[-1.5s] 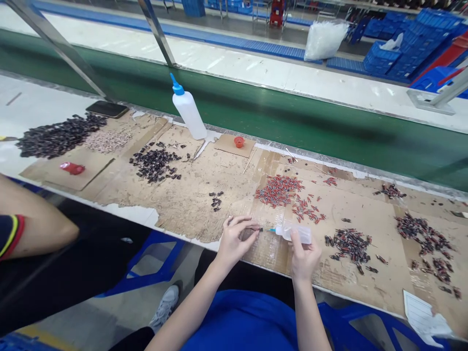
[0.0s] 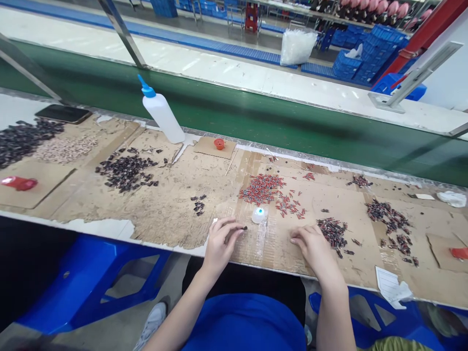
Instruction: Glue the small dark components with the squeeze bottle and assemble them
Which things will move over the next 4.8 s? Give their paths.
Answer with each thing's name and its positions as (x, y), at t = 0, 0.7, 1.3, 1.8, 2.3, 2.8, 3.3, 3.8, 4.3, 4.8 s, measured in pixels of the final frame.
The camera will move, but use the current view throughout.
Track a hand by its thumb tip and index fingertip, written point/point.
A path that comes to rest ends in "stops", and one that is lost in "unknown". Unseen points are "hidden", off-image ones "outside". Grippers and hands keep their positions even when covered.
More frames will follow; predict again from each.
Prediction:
small clear squeeze bottle with teal tip: (259, 214) (259, 214) (259, 214) (259, 214) (259, 214) (259, 214) (277, 217) (279, 224) (269, 223) (269, 224)
small dark component: (245, 228) (264, 243) (265, 245) (260, 239) (278, 239) hidden hidden hidden hidden hidden
tiny red component: (292, 237) (269, 242) (267, 245) (264, 239) (282, 240) hidden hidden hidden hidden hidden
left hand: (239, 229)/(243, 229) (260, 244)/(268, 244) (267, 245)/(272, 248) (259, 240)/(265, 239) (268, 247)/(275, 237) (205, 196)/(207, 196) (239, 222)/(244, 226) (241, 228)/(246, 223) stops
right hand: (292, 234)/(290, 240) (281, 244)/(267, 246) (277, 250)/(263, 247) (268, 243)/(263, 242) (287, 244)/(284, 244) (258, 226)/(270, 208) (274, 223)/(277, 218) (278, 219)/(279, 227) (266, 220)/(268, 224) (267, 220)/(267, 225)

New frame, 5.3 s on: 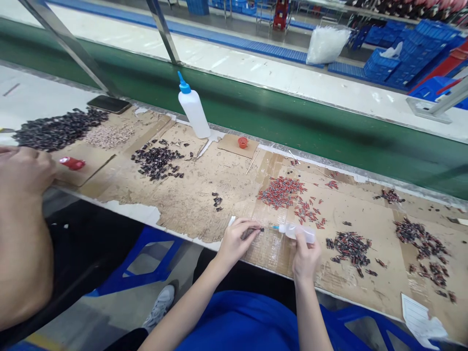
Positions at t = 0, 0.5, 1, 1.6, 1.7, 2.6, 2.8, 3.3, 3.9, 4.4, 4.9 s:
small clear squeeze bottle with teal tip: (298, 233) (279, 225) (279, 224) (279, 224) (279, 224) (279, 224) (279, 224) (279, 224) (292, 227) (301, 237) (296, 235)
small dark component: (262, 229) (263, 231) (262, 232) (282, 243) (283, 243) (285, 248) (295, 249) hidden hidden hidden hidden
small dark component: hidden hidden hidden hidden hidden hidden hidden hidden (248, 214) (268, 234) (269, 233)
tiny red component: hidden hidden (320, 230) (290, 242) (288, 242) (289, 249) (299, 249) hidden hidden hidden hidden
left hand: (258, 230)/(261, 228) (257, 232)/(262, 226) (257, 231)/(260, 232) (277, 245)/(284, 244) (278, 246)/(286, 245) (286, 253)/(287, 253) (287, 256)/(287, 238) (216, 202)/(217, 199) (244, 214)/(247, 216) (263, 236)/(268, 227) (263, 235)/(267, 232)
right hand: (298, 229)/(296, 231) (274, 229)/(291, 218) (323, 231)/(316, 227) (292, 247)/(287, 242) (291, 247)/(285, 242) (290, 254)/(285, 249) (303, 254)/(298, 250) (297, 240)/(306, 227) (282, 236)/(285, 227) (301, 232)/(295, 235) (294, 229)/(292, 236)

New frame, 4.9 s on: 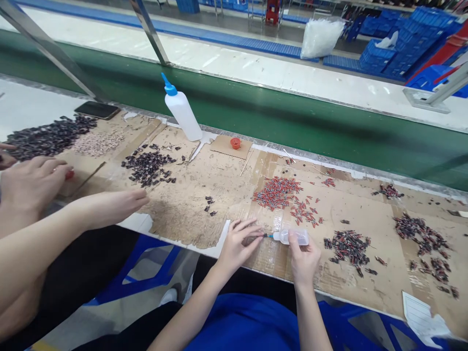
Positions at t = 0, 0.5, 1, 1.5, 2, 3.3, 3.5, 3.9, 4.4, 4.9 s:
small clear squeeze bottle with teal tip: (292, 237) (292, 236) (301, 237) (272, 222) (263, 217) stops
small dark component: (265, 235) (265, 235) (265, 235) (264, 234) (266, 238) (273, 243) (274, 243) (273, 244) (272, 242) (276, 245)
tiny red component: hidden hidden hidden hidden hidden (286, 237) (284, 244) (276, 243) (275, 242) (280, 245)
left hand: (259, 237)/(263, 234) (259, 236)/(262, 236) (259, 236)/(262, 236) (260, 237)/(263, 231) (260, 238)/(263, 239) (269, 246)/(274, 244) (270, 246)/(275, 244) (272, 249)/(278, 247) (272, 248)/(279, 246) (275, 249)/(280, 250)
right hand: (290, 231)/(288, 237) (291, 231)/(289, 237) (302, 232)/(299, 238) (264, 224)/(279, 222) (282, 224)/(286, 217) (289, 242)/(288, 245) (286, 242)/(286, 243) (277, 243)/(276, 242) (275, 241)/(275, 245) (282, 249)/(276, 244)

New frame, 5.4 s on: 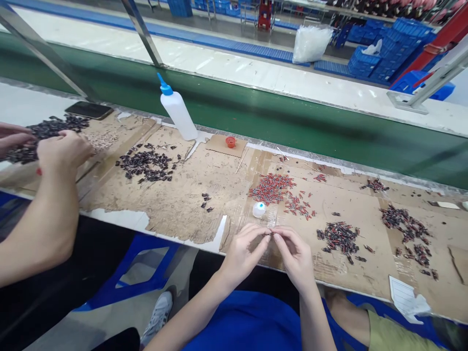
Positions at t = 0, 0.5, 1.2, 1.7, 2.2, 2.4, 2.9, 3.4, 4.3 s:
small clear squeeze bottle with teal tip: (259, 210) (259, 210) (261, 213) (297, 221) (284, 226) (279, 227) (277, 225) (278, 227) (287, 225)
small dark component: (270, 233) (304, 229) hidden hidden hidden hidden hidden hidden hidden
small dark component: hidden hidden (229, 215) (253, 229) stops
tiny red component: (272, 232) (308, 228) hidden hidden hidden hidden hidden hidden hidden
left hand: (268, 237)/(274, 237) (252, 228)/(255, 224) (227, 215)/(232, 218) (252, 230)/(254, 226) stops
right hand: (276, 236)/(270, 235) (311, 230)/(306, 230) (256, 216)/(260, 208) (298, 226)/(298, 231) (284, 223)/(284, 232) (278, 222)/(278, 229) (276, 223)/(276, 229) (277, 223)/(276, 229) (288, 223)/(287, 230)

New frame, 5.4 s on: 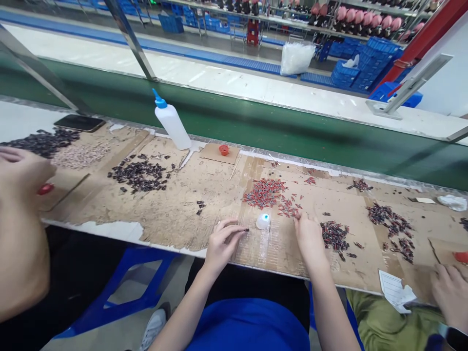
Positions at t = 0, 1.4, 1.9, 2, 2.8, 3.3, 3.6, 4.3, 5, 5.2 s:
small clear squeeze bottle with teal tip: (263, 221) (263, 221) (263, 221) (263, 221) (263, 221) (270, 221) (291, 226) (275, 229) stops
small dark component: (247, 229) (263, 244) (267, 244) (267, 244) hidden hidden hidden hidden hidden hidden
small dark component: hidden hidden hidden hidden hidden (229, 218) (251, 231) stops
tiny red component: (296, 216) (266, 245) (270, 244) (270, 244) hidden hidden hidden hidden hidden hidden
left hand: (241, 231)/(246, 230) (262, 247)/(266, 246) (263, 248)/(268, 246) (263, 249)/(268, 248) (200, 209)/(200, 208) (224, 219)/(231, 219) (248, 233)/(250, 231) stops
right hand: (295, 216)/(291, 219) (276, 252)/(261, 242) (272, 249)/(267, 246) (272, 249)/(267, 248) (299, 233)/(304, 225) (263, 226)/(268, 218) (291, 227)/(289, 228) (272, 225)/(272, 233) stops

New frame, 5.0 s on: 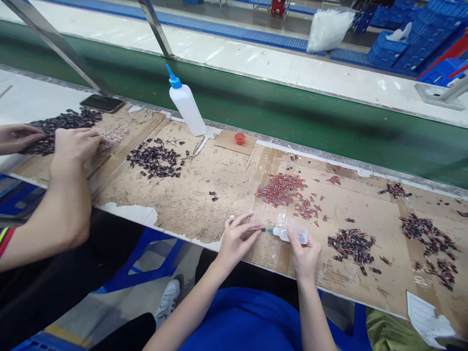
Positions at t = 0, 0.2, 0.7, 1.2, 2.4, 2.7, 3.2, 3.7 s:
small clear squeeze bottle with teal tip: (291, 234) (289, 234) (294, 234) (274, 219) stops
small dark component: (263, 230) (263, 230) (263, 229) (263, 231) (278, 233) (269, 232) (255, 240) (260, 240)
tiny red component: hidden hidden hidden hidden (292, 229) (283, 233) (261, 238) (264, 238)
left hand: (258, 231)/(262, 228) (258, 230)/(263, 229) (258, 230)/(262, 229) (256, 231)/(260, 228) (274, 238)/(279, 234) (263, 231)/(271, 232) (250, 241)/(260, 245) (256, 239)/(265, 239)
right hand: (287, 228)/(285, 235) (285, 229)/(284, 236) (293, 229)/(292, 237) (265, 219)/(274, 205) (297, 234)/(300, 220) (289, 234)/(307, 209) (261, 247)/(276, 216) (266, 245)/(272, 219)

